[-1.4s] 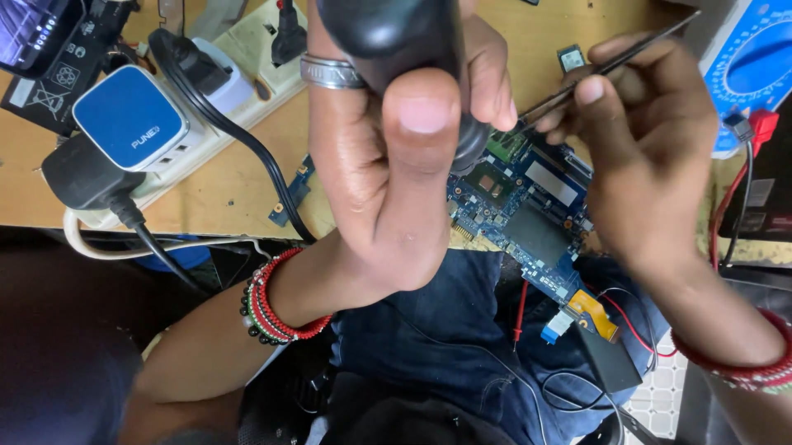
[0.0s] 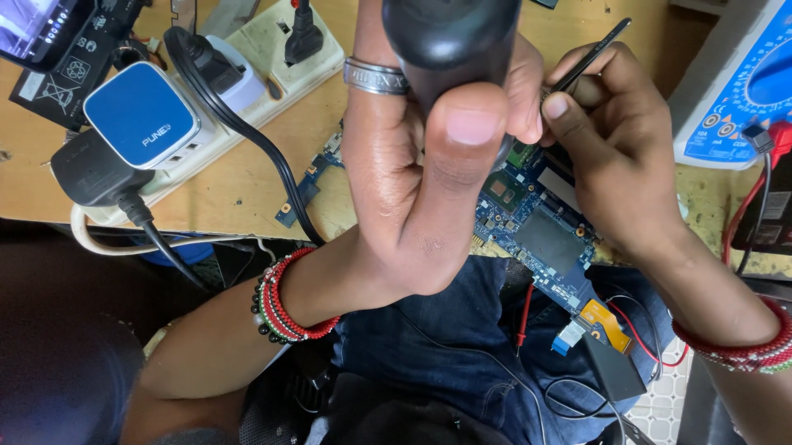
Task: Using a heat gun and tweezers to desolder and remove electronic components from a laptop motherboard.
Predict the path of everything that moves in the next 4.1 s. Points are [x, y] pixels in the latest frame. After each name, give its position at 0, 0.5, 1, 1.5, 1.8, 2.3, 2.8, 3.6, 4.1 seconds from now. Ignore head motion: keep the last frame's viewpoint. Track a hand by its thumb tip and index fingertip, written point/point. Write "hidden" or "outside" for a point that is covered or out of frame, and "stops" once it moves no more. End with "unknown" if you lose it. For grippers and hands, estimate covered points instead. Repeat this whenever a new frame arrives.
black heat gun: [452, 52] [439, 77] [423, 95] [409, 106] [424, 99] [431, 94] [433, 97] [422, 63] [417, 40]
black tweezers: [573, 74] [569, 76] [566, 75] [559, 80] [563, 78] [557, 73] [560, 69] [524, 192] [502, 270]
left hand: [471, 106]/[484, 24] [463, 150]/[476, 27] [443, 178]/[501, 66] [432, 196]/[492, 69] [447, 182]/[491, 73] [449, 174]/[478, 65] [449, 175]/[483, 64] [443, 152]/[485, 85] [430, 123]/[471, 79]
right hand: [546, 98]/[555, 85] [543, 97]/[553, 90] [539, 100]/[548, 89] [533, 106]/[544, 99] [535, 102]/[548, 97] [532, 95]/[541, 96] [535, 93]/[543, 88] [637, 395]/[626, 352] [500, 303]/[505, 291]

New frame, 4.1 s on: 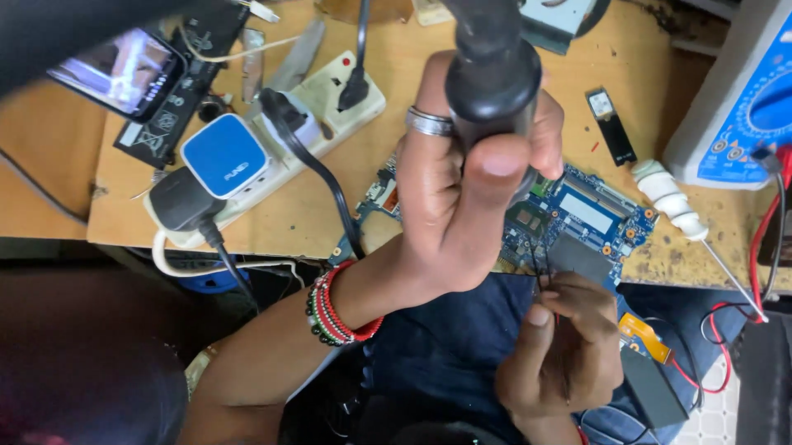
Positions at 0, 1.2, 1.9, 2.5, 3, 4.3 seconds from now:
black heat gun: [495, 96] [479, 96] [539, 138] [533, 112] [512, 102] [522, 95]
black tweezers: [543, 282] [565, 299] [630, 298] [536, 276] [527, 260] [522, 293]
left hand: [512, 153]/[529, 121] [504, 155]/[523, 75] [549, 176]/[551, 101] [548, 156]/[569, 93] [543, 152]/[546, 82] [548, 140]/[545, 89]
right hand: [544, 311]/[547, 302] [549, 327]/[544, 303] [612, 315]/[610, 304] [523, 303]/[519, 280] [528, 285]/[508, 278] [524, 274]/[508, 269]

